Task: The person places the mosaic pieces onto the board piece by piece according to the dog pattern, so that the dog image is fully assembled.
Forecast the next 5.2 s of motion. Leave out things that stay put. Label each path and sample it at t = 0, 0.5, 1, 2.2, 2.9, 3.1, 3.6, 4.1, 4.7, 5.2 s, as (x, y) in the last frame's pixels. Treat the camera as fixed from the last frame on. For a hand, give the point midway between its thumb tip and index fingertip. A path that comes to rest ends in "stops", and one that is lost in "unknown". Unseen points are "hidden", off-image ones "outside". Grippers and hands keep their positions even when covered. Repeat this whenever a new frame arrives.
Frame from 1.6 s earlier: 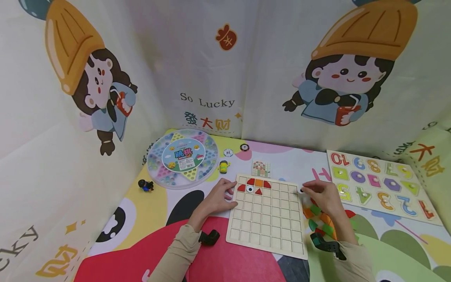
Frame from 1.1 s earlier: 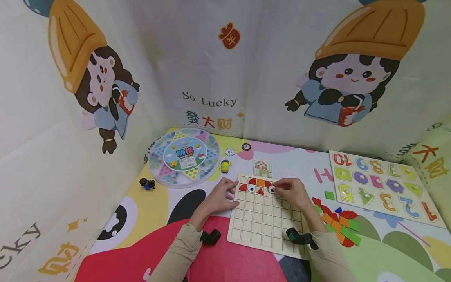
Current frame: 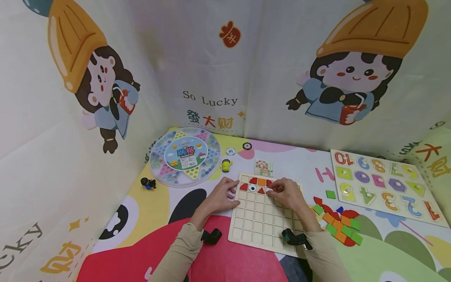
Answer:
red quarter-circle mosaic tile: (318, 201) (318, 201) (318, 201) hidden (320, 204) (319, 203) (315, 192) (280, 191) stops
right hand: (269, 192) (270, 188) (264, 193) (317, 198) (321, 206) (319, 207) (311, 195) (282, 191) (280, 195) (285, 191)

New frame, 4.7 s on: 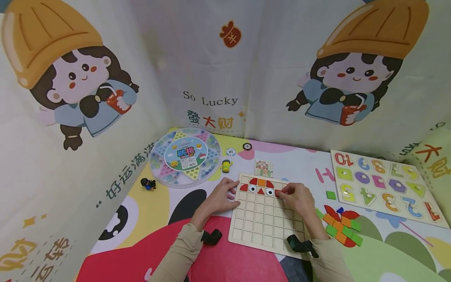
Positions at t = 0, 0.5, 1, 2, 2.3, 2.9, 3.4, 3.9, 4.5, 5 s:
green square mosaic tile: (331, 195) (331, 195) (331, 195) (328, 197) (325, 197) (321, 198) (313, 193) (293, 190) (272, 186) (260, 186)
right hand: (281, 195) (285, 191) (321, 195) (328, 199) (326, 200) (323, 201) (317, 194) (299, 188) (277, 185) (263, 185)

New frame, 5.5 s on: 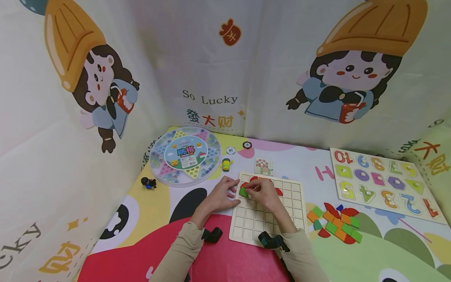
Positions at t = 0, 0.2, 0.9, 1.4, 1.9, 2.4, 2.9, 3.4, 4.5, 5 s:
red quarter-circle mosaic tile: (328, 207) (328, 207) (328, 207) (328, 207) (328, 207) (328, 207) (328, 207) hidden (326, 207) (292, 189)
right hand: (245, 191) (242, 193) (242, 194) (241, 196) (240, 196) (241, 197) (268, 189) (320, 200) (326, 210) (293, 191)

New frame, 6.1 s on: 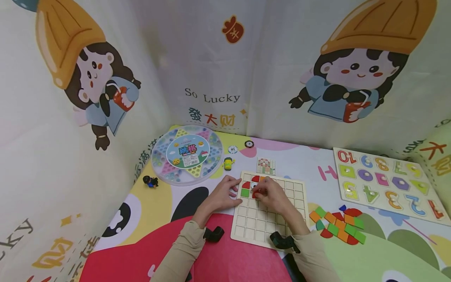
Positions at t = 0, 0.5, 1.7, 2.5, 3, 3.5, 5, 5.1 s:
right hand: (253, 196) (252, 197) (266, 193) (317, 199) (330, 212) (337, 219) (358, 216) (358, 216)

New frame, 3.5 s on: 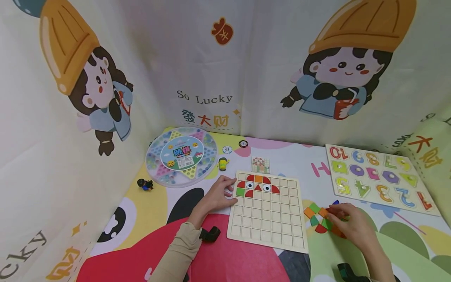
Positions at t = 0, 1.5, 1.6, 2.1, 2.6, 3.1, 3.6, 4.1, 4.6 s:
red quarter-circle mosaic tile: hidden (347, 208) (347, 208) (320, 193) (281, 189) (268, 194) stops
right hand: (330, 215) (351, 211) (350, 211) (319, 196) (284, 190) (268, 196) (268, 196) (266, 197) (265, 199)

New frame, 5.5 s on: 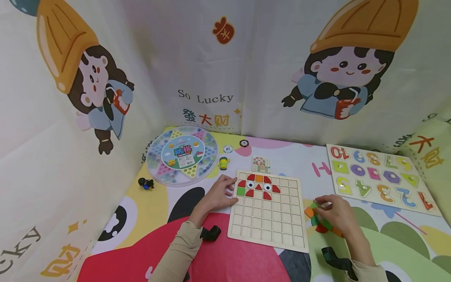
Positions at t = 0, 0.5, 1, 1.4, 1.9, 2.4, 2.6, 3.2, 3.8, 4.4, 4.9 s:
green square mosaic tile: (315, 207) (314, 206) (281, 195) (275, 197) stops
small red mosaic tile: (338, 206) (338, 206) (338, 206) (338, 206) (338, 206) hidden hidden hidden (337, 206) (329, 207) (317, 201)
right hand: (316, 208) (317, 210) (283, 195) (277, 197) (284, 193) (310, 198) (319, 203) (324, 216) (337, 214) (335, 212) (320, 205)

